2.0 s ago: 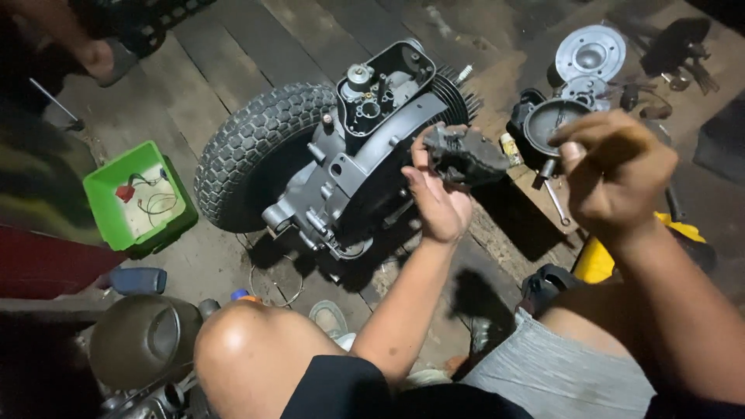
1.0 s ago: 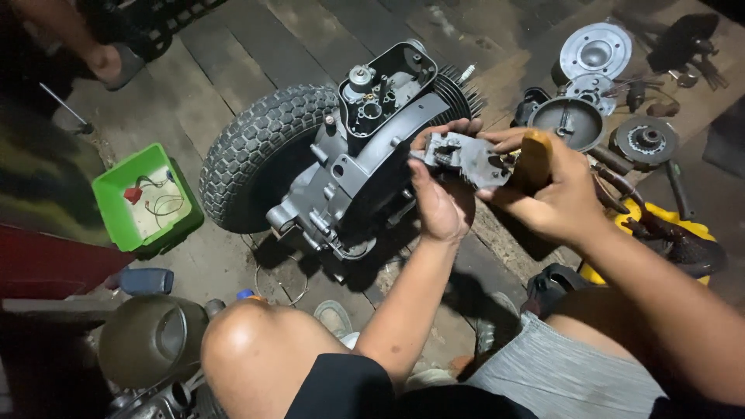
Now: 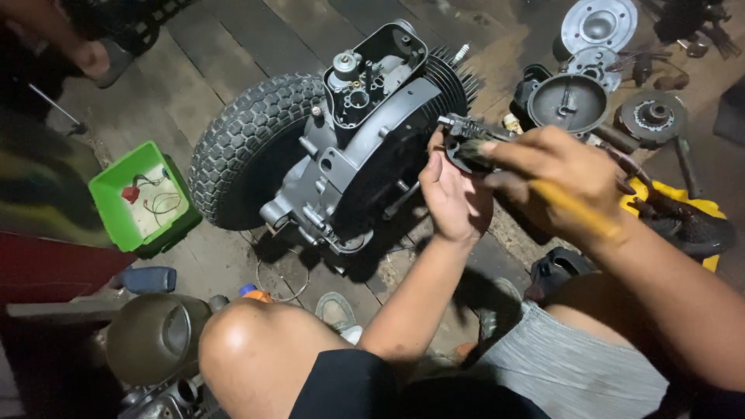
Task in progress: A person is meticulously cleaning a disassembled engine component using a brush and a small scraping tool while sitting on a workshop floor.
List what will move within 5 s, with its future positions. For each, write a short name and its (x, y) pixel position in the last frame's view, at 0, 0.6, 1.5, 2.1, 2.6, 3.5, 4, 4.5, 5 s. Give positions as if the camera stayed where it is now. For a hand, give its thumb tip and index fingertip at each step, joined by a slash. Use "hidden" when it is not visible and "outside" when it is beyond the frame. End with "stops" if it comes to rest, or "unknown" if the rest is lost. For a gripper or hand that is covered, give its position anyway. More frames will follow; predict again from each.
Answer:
grey metal carburetor: (475, 140) (467, 142) (467, 141) (454, 139) (466, 146) (464, 149) stops
yellow-handled paintbrush: (541, 189) (534, 212) (498, 227) (521, 227) (499, 232) (491, 244) (573, 157) (516, 152) (516, 158)
left hand: (433, 155)/(449, 124) (410, 181)/(434, 124) (401, 198)/(425, 131) (389, 196)/(417, 124) (392, 205)/(420, 130) (396, 199)/(424, 128) (416, 154)/(431, 112) (409, 159)/(434, 116) (414, 132)/(455, 105)
right hand: (507, 175)/(495, 151) (498, 196)/(493, 177) (469, 196)/(460, 185) (480, 207)/(476, 190) (474, 211)/(459, 188) (468, 229)/(454, 207) (535, 129)/(525, 129) (475, 186)/(496, 138) (487, 196)/(485, 134)

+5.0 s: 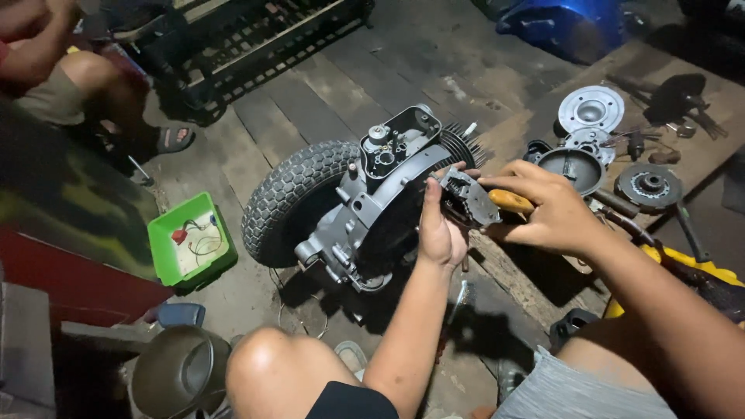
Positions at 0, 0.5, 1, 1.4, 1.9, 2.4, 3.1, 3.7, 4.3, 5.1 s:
grey metal carburetor: (468, 199) (472, 195) (479, 196) (474, 197) (470, 193) (459, 187) (462, 188) (475, 190) (472, 196) (482, 190)
yellow-handled paintbrush: (510, 201) (521, 187) (526, 184) (604, 186) (500, 246) (520, 242) (496, 259) (562, 208) (531, 216) (535, 210)
left hand: (429, 181)/(461, 163) (437, 193)/(459, 164) (426, 177)/(468, 177) (431, 182)/(438, 187) (437, 187)/(437, 180) (429, 188)/(433, 167) (429, 203)/(432, 188) (432, 183)/(466, 166) (429, 194)/(468, 163) (434, 205)/(461, 171)
right hand: (488, 233)/(484, 183) (497, 227)/(492, 179) (506, 217)/(499, 161) (567, 171)/(535, 169) (477, 234)/(478, 213) (485, 217)/(483, 212) (472, 219)/(466, 216) (514, 185)/(514, 182) (493, 232)/(491, 175) (484, 219)/(510, 175)

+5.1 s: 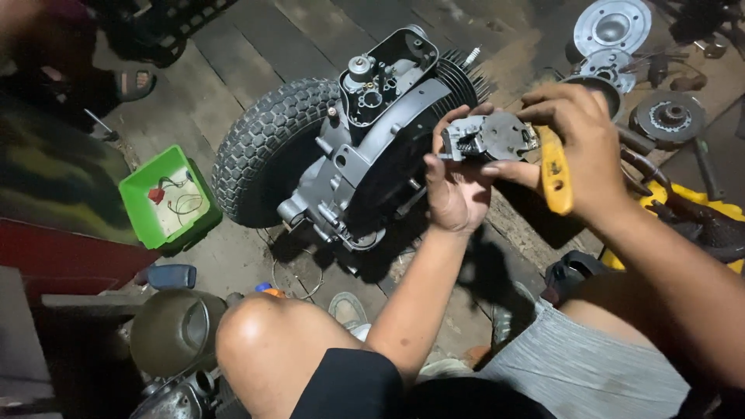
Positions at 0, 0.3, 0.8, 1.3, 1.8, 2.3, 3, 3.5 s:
grey metal carburetor: (489, 137) (482, 138) (481, 142) (486, 145) (479, 140) (476, 136) (477, 137) (471, 137)
yellow-handled paintbrush: (552, 159) (576, 167) (618, 128) (615, 144) (603, 163) (510, 221) (522, 216) (505, 214)
left hand: (430, 159)/(463, 114) (411, 147)/(463, 112) (417, 146)/(470, 113) (428, 149)/(479, 117) (416, 137)/(463, 112) (428, 135)/(472, 115) (430, 126)/(474, 110) (420, 136)/(453, 120)
right hand: (490, 172)/(523, 116) (535, 126)/(557, 97) (565, 130)/(578, 116) (547, 141)/(548, 128) (539, 121)/(544, 126) (477, 190)/(476, 178) (485, 188)/(491, 177) (480, 190)/(474, 183)

